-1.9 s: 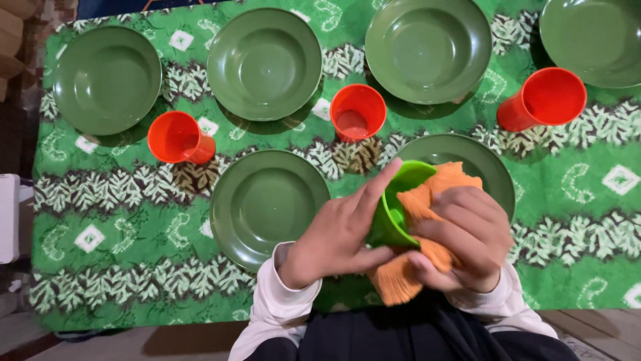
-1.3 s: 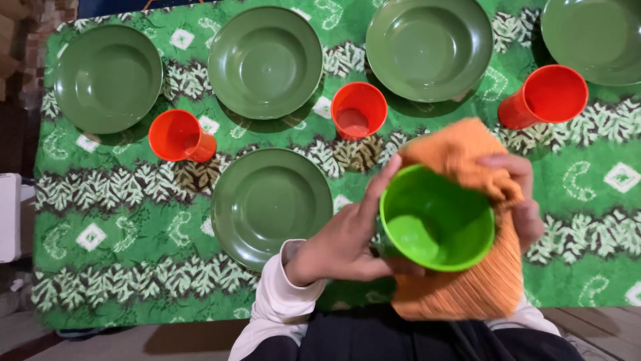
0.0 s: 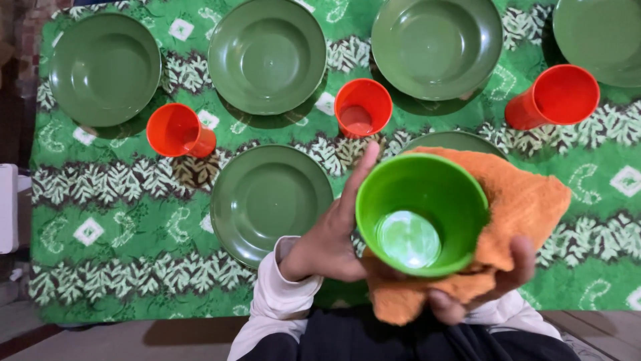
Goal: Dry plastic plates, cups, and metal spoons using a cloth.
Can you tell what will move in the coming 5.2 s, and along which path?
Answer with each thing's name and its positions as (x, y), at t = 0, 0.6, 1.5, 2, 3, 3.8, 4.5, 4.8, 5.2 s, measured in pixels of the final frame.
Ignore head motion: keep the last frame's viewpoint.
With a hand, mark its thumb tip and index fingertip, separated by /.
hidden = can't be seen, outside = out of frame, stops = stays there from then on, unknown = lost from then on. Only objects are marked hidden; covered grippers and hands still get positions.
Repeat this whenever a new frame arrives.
bright green plastic cup: (420, 216) (409, 186) (423, 234) (420, 235) (398, 208) (400, 203) (397, 186) (424, 246) (407, 210)
orange cloth: (501, 221) (473, 196) (486, 207) (500, 219) (436, 229) (435, 222) (432, 210) (468, 266) (446, 235)
left hand: (402, 271)/(369, 153) (403, 238)/(360, 135) (413, 305)/(388, 152) (403, 303)/(396, 155) (408, 262)/(372, 133) (416, 259)/(384, 142) (421, 228)/(377, 135) (414, 256)/(424, 168) (424, 264)/(400, 146)
right hand: (444, 265)/(452, 287) (424, 244)/(488, 183) (478, 276)/(514, 203) (444, 279)/(477, 294) (428, 268)/(441, 227) (436, 249)/(437, 217) (428, 215)/(427, 191) (525, 298)/(492, 240) (458, 246)/(446, 212)

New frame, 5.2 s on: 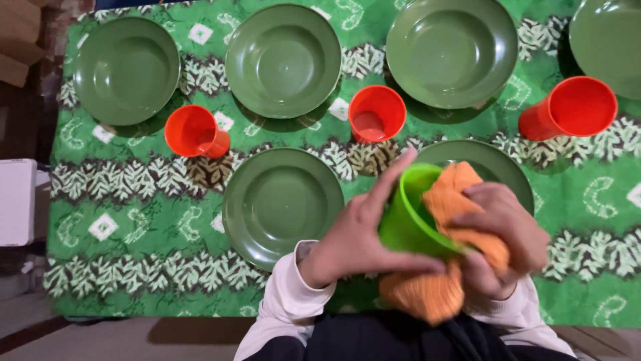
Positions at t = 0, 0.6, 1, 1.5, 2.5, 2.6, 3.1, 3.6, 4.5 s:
bright green plastic cup: (415, 216) (427, 279) (412, 206) (425, 258) (416, 205) (409, 190) (427, 247) (425, 244) (413, 239)
orange cloth: (453, 241) (467, 268) (447, 227) (463, 257) (450, 230) (441, 219) (471, 285) (471, 271) (454, 266)
left hand: (430, 269)/(409, 152) (412, 316)/(445, 194) (435, 260)/(395, 139) (415, 296)/(425, 175) (431, 259)/(412, 150) (432, 238)/(398, 142) (432, 299)/(445, 184) (430, 283)/(417, 155) (424, 289)/(431, 176)
right hand: (465, 252)/(452, 219) (549, 332)/(504, 280) (453, 247)/(450, 212) (513, 301)/(469, 249) (461, 242)/(451, 216) (437, 214)/(435, 197) (534, 325)/(492, 268) (529, 279)/(491, 242) (491, 293)/(463, 246)

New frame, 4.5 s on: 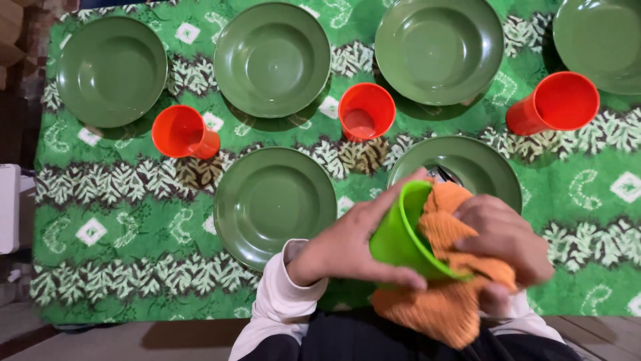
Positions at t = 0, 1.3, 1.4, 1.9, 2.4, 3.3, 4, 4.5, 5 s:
bright green plastic cup: (409, 237) (392, 227) (391, 252) (409, 221) (413, 267) (427, 267) (428, 267) (415, 224) (424, 233)
orange cloth: (449, 263) (427, 256) (434, 271) (445, 255) (464, 276) (471, 289) (478, 274) (449, 260) (463, 279)
left hand: (419, 286)/(426, 174) (396, 286)/(406, 169) (385, 302)/(419, 188) (413, 286)/(403, 176) (388, 288)/(424, 210) (405, 264)/(432, 207) (410, 300)/(439, 216) (420, 277)/(416, 175) (422, 282)/(426, 186)
right hand: (486, 288)/(457, 243) (419, 291)/(417, 252) (449, 319)/(428, 273) (454, 253)/(454, 229) (508, 340)/(469, 284) (525, 314)/(486, 272) (528, 342)/(491, 285) (483, 266)/(461, 231) (506, 295)/(480, 245)

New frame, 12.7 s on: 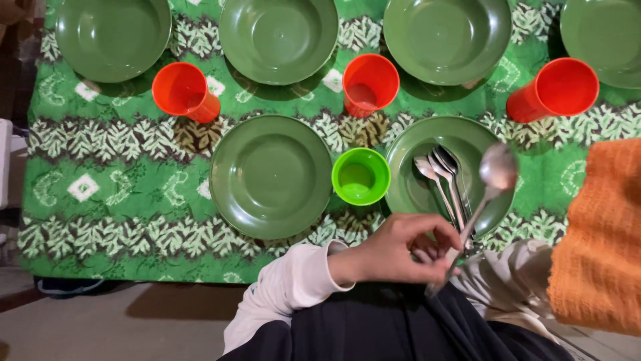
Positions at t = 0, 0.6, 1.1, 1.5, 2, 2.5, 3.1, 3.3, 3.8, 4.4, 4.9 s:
orange cloth: hidden hidden (531, 214) (483, 202) (461, 197) (479, 190) (491, 188) (469, 194) (502, 188) (488, 191) (474, 195)
metal spoon: (475, 213) (497, 206) (502, 207) (487, 197) (474, 193) (479, 187) (480, 188) (469, 192) (481, 193) (484, 185) (478, 195)
left hand: (450, 266)/(460, 245) (416, 250)/(466, 207) (424, 226)/(450, 207) (394, 236)/(410, 219) (387, 234)/(406, 215) (401, 244)/(407, 212) (403, 231)/(420, 206) (398, 236)/(404, 215) (406, 232)/(423, 208) (407, 235)/(419, 208) (400, 240)/(411, 215)

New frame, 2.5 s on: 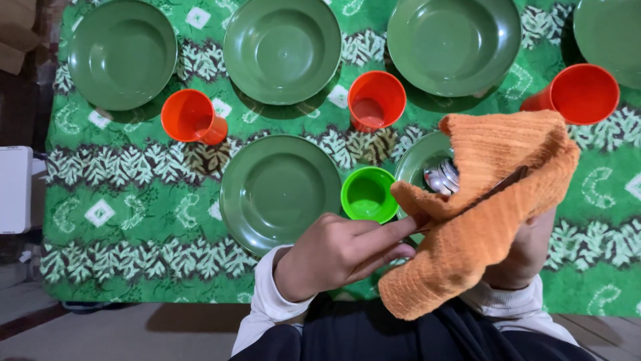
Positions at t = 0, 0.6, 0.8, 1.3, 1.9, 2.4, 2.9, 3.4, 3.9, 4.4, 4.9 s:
orange cloth: (486, 201) (497, 198) (477, 203) (508, 198) (493, 202) (480, 206) (498, 201) (499, 196) (463, 194) (568, 209) (481, 243)
metal spoon: (486, 198) (487, 198) (475, 202) (489, 203) (491, 195) (486, 204) (480, 205) (481, 203) (466, 191) (467, 208) (451, 236)
left hand: (408, 256)/(413, 224) (410, 242)/(426, 217) (405, 248)/(410, 226) (414, 243)/(429, 219) (415, 246)/(425, 219) (408, 252)/(417, 226) (409, 246)/(424, 221) (410, 244)/(426, 218) (393, 241)/(409, 215) (410, 252)/(424, 227) (412, 261)/(421, 250)
right hand: (493, 203)/(539, 115) (554, 197)/(506, 117) (469, 218)/(515, 154) (582, 177)/(494, 119) (501, 215)/(547, 108) (566, 179)/(532, 114) (550, 164)/(545, 105) (571, 151)/(554, 122) (515, 178)/(522, 151) (535, 165)/(573, 85) (449, 267)/(458, 208)

